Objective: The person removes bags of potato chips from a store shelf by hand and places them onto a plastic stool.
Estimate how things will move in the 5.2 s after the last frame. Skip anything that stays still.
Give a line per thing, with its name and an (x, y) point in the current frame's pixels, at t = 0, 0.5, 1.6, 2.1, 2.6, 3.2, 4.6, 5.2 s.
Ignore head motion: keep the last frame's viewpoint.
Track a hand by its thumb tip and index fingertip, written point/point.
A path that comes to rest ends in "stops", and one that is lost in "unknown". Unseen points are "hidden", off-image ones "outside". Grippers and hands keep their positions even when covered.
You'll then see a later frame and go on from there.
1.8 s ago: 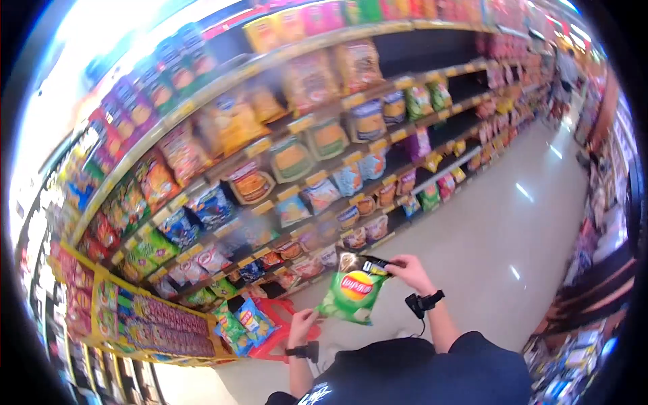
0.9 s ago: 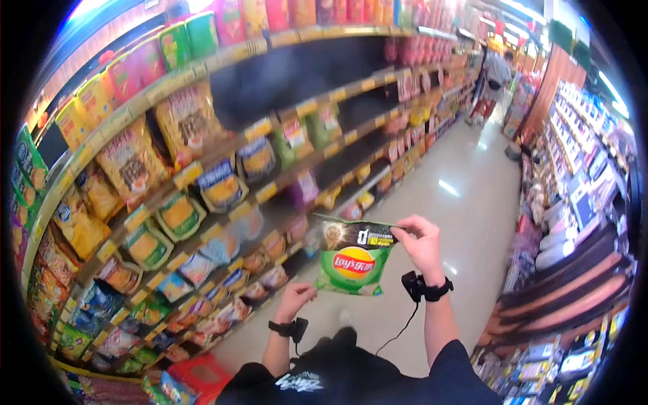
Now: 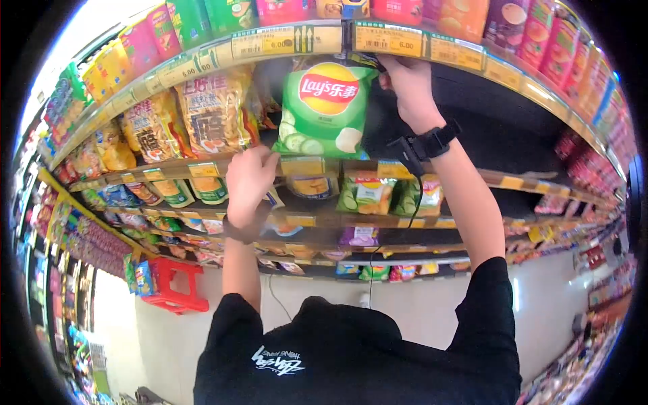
green Lay's chip bag with black top band: (324, 106) (304, 99) (300, 106) stops
green Lay's chip bag: (131, 273) (131, 273) (131, 273) (131, 273) (131, 273) (131, 273) (119, 271) (163, 332)
left hand: (276, 154)/(269, 159) (271, 144)/(262, 152) (240, 166)/(234, 159) (175, 284)/(177, 285) (145, 345)/(149, 344) (120, 307)/(122, 309) (114, 290)/(116, 290) (149, 321)/(151, 319)
right hand: (378, 52)/(381, 54) (350, 50)/(347, 52) (352, 50)/(355, 53) (237, 204)/(237, 198) (138, 268)/(139, 268) (129, 252)/(131, 253) (117, 252)/(119, 251) (167, 344)/(172, 343)

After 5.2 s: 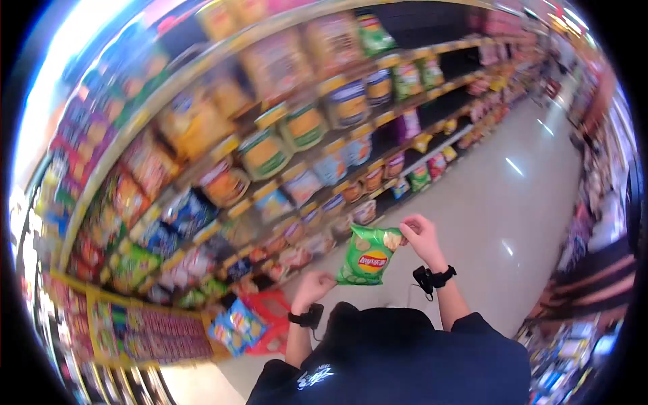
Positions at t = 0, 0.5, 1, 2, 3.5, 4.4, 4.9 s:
green Lay's chip bag: (370, 255) (454, 203) (422, 77) (371, 31) stops
left hand: (333, 283)/(331, 282) (419, 220)/(417, 218) (405, 106)/(404, 108) (370, 52)/(367, 53) (403, 196)/(403, 202) (349, 362)/(351, 362) (278, 359)/(283, 361)
right hand: (402, 227)/(402, 224) (488, 187)/(488, 185) (436, 49)/(436, 50) (367, 6)/(364, 4) (409, 99)/(407, 101) (299, 226)/(300, 226) (241, 278)/(243, 279)

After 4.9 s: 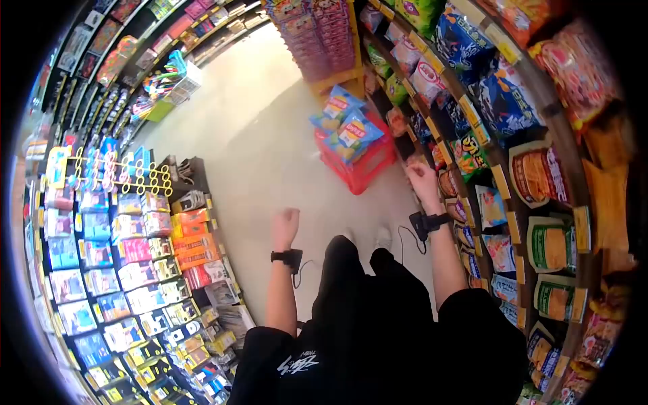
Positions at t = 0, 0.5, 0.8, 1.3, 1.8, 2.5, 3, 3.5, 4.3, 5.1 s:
light blue Lay's chip bag: (353, 136) (353, 136) (353, 140) (354, 145) (392, 247) outside outside outside outside hidden
left hand: (297, 209)/(296, 209) (317, 152)/(317, 151) (326, 144)/(326, 147) (318, 150)/(320, 152) (352, 210)/(353, 208) (387, 361)/(389, 358) outside/(420, 404) outside outside outside
right hand: (408, 168)/(408, 170) (384, 139)/(386, 138) (384, 138)/(386, 136) (391, 152)/(393, 151) (424, 284)/(425, 281) outside outside outside outside unknown

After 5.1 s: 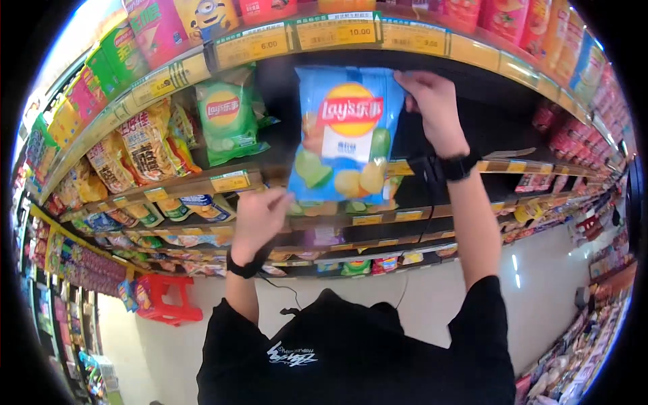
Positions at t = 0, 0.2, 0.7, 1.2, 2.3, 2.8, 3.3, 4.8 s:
light blue Lay's chip bag: (344, 134) (333, 105) (313, 86) (310, 80) (299, 88) stops
left hand: (290, 196)/(285, 197) (285, 164)/(276, 170) (282, 130)/(276, 125) (284, 126)/(277, 124) (250, 164)/(254, 158) (171, 359)/(176, 357) (169, 395)/(172, 393) (120, 350)/(122, 350)
right hand: (399, 76)/(399, 79) (374, 51)/(373, 50) (349, 41)/(344, 27) (341, 39)/(338, 27) (348, 78)/(352, 74) (321, 252)/(325, 256) (237, 307)/(240, 307) (111, 275)/(113, 274)

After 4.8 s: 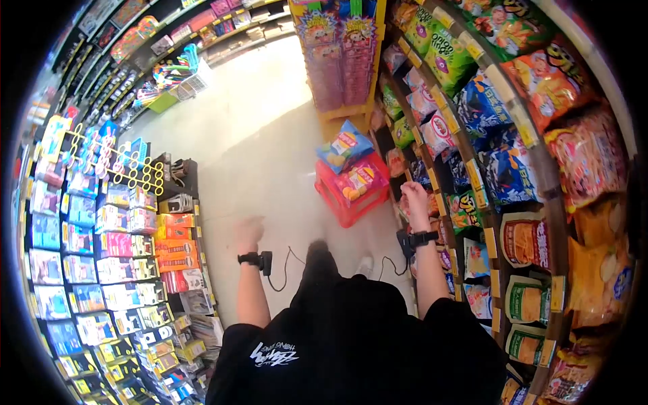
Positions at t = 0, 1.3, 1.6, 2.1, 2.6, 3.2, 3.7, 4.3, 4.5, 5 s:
light blue Lay's chip bag: (344, 147) (346, 148) (372, 198) (374, 365) outside outside outside hidden hidden hidden
left hand: (259, 218)/(262, 218) (313, 147)/(315, 147) (324, 184)/(323, 183) (364, 323)/(364, 319) (390, 369)/(392, 368) outside outside outside outside unknown
right hand: (402, 185)/(404, 185) (376, 152)/(378, 152) (405, 219)/(406, 219) (375, 402)/(375, 401) outside outside unknown

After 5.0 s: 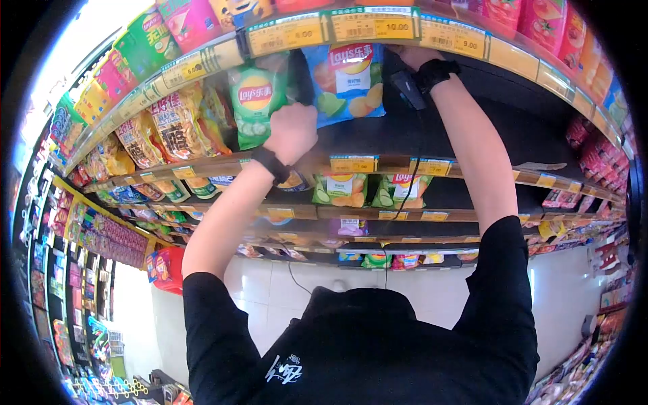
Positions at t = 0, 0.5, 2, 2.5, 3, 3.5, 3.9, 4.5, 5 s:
pink Lay's chip bag: (162, 266) (162, 266) (162, 266) (162, 266) (162, 266) (163, 267) (160, 267) (160, 271) (185, 304)
left hand: (308, 127)/(302, 122) (309, 125)/(296, 125) (201, 373)/(205, 374) (155, 340)/(156, 341) (145, 297)/(147, 298) (158, 282)/(161, 283) (154, 281)/(158, 283) (150, 274)/(152, 277) (175, 298)/(177, 298)
right hand: (387, 28)/(384, 19) (393, 31)/(386, 23) (188, 288)/(189, 287) (158, 261)/(159, 261) (154, 256)/(156, 257) (166, 252)/(169, 251) (163, 253)/(165, 252) (166, 274)/(168, 273) (189, 315)/(191, 315)

